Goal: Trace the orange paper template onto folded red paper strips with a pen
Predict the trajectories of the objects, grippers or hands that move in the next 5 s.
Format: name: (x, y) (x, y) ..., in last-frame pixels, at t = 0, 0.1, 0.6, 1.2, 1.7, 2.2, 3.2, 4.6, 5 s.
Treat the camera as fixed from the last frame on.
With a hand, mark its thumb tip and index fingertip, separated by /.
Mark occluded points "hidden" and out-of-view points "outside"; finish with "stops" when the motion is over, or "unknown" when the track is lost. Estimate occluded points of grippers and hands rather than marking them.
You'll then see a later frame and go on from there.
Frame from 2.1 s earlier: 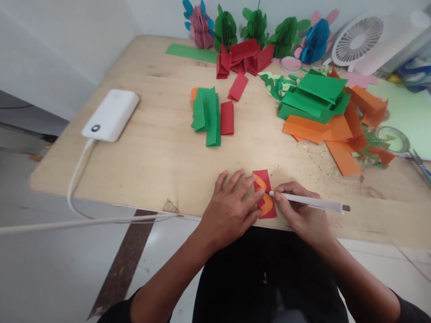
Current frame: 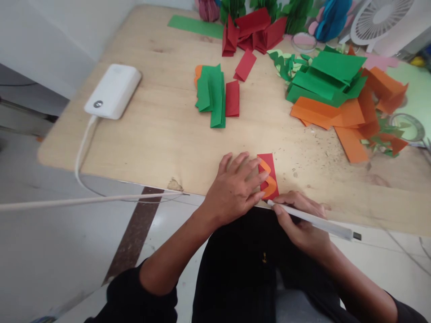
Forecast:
white pen: (314, 220) (313, 219) (311, 220) (312, 220) (320, 216) (326, 211) (324, 204) (323, 205) (339, 202)
right hand: (277, 205)/(275, 206) (276, 204)/(273, 205) (276, 204)/(272, 206) (277, 203)/(275, 206) (282, 200)/(281, 202) (288, 196)/(288, 198) (290, 187)/(289, 189) (290, 189)/(285, 189) (298, 188)/(293, 188)

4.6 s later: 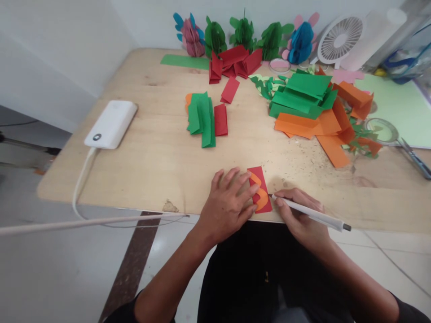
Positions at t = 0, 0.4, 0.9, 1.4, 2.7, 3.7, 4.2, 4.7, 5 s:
white pen: (310, 213) (324, 208) (297, 231) (303, 216) (293, 215) (291, 203) (294, 206) (299, 209) (301, 211)
right hand: (279, 199)/(275, 200) (286, 198)/(282, 198) (272, 208)/(262, 198) (271, 202)/(263, 195) (266, 199)/(261, 195) (261, 195)/(257, 195) (264, 195)/(260, 196) (267, 197)/(264, 197) (268, 198)/(265, 199)

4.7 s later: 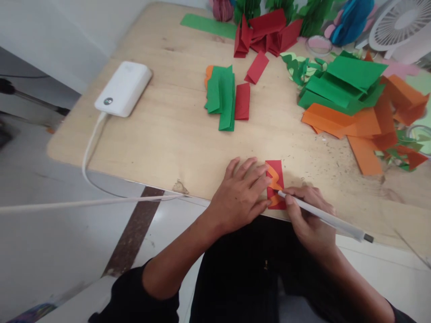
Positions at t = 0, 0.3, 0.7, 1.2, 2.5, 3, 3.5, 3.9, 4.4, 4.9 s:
right hand: (287, 196)/(283, 196) (288, 198)/(284, 197) (290, 199)/(286, 199) (290, 199)/(285, 201) (291, 201)/(284, 192) (285, 198)/(284, 204) (282, 198)/(282, 205) (283, 197)/(283, 206) (284, 197)/(283, 204) (287, 196)/(286, 203)

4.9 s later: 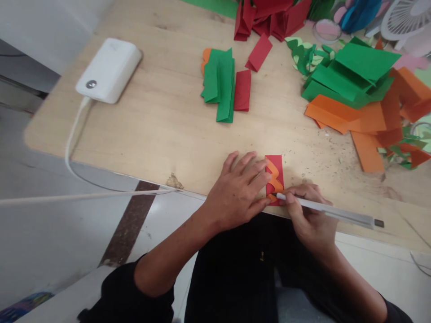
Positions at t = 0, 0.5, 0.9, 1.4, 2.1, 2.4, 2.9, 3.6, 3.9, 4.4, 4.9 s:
white pen: (329, 210) (332, 210) (333, 210) (340, 214) (299, 217) (300, 219) (301, 220) (311, 211) (320, 191) (312, 188) (312, 190)
left hand: (270, 199)/(268, 180) (270, 200)/(269, 181) (270, 200)/(269, 180) (270, 201)/(269, 181) (265, 198)/(268, 176) (261, 192)/(262, 179) (256, 201)/(265, 184) (253, 200)/(265, 182) stops
right hand: (288, 193)/(286, 200) (292, 192)/(289, 199) (292, 192)/(289, 199) (299, 193)/(292, 186) (281, 193)/(274, 179) (281, 193)/(274, 178) (280, 193)/(274, 177) (284, 187)/(277, 174) (282, 175)/(278, 170) (277, 172)/(273, 170) (278, 174)/(273, 172)

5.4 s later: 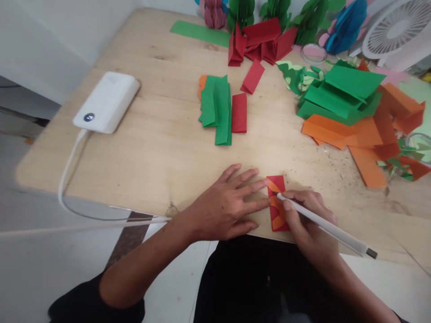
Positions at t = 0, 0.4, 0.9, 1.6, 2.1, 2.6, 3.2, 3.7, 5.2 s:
white pen: (325, 224) (330, 229) (331, 229) (327, 221) (325, 221) (325, 221) (327, 222) (333, 222) (345, 257)
right hand: (286, 201)/(282, 200) (289, 205)/(285, 204) (289, 205)/(286, 204) (285, 203)/(282, 205) (284, 203)/(282, 205) (285, 204)/(280, 205) (285, 203)/(282, 205) (291, 201)/(287, 203) (328, 233)/(321, 219)

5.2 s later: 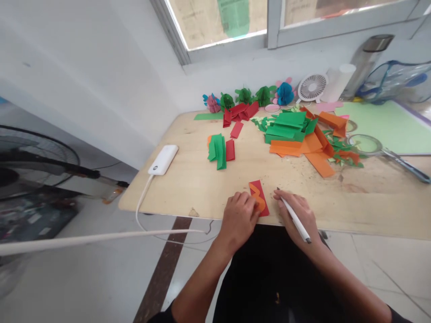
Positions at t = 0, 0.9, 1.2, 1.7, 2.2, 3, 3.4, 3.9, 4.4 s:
white pen: (294, 216) (295, 219) (295, 219) (297, 215) (314, 211) (319, 215) (314, 213) (311, 210) (307, 208)
wavy orange paper template: (257, 198) (257, 200) (255, 199) (263, 199) (286, 187) (288, 187) (286, 188) stops
folded red paper strip: (259, 198) (259, 198) (259, 198) (259, 198) (259, 200) (240, 171) (236, 160) (237, 159) hidden
folded red paper strip: (230, 150) (230, 150) (230, 150) (230, 150) (230, 150) (230, 150) (230, 144) stops
folded light red paper strip: (236, 130) (236, 130) (236, 130) (236, 130) (236, 130) (236, 130) (236, 130) (238, 128) (250, 129)
left hand: (258, 210)/(256, 210) (252, 199)/(252, 197) (244, 191)/(247, 186) (243, 190)/(244, 192) (260, 198)/(258, 188) (235, 173)/(240, 170) (232, 170)/(239, 169) (239, 128)/(233, 124) (248, 131)/(250, 123)
right hand: (279, 203)/(274, 195) (281, 204)/(275, 196) (281, 204)/(275, 197) (282, 201)/(276, 194) (290, 193)/(290, 187) (294, 194)/(294, 189) (291, 196)/(290, 191) unknown

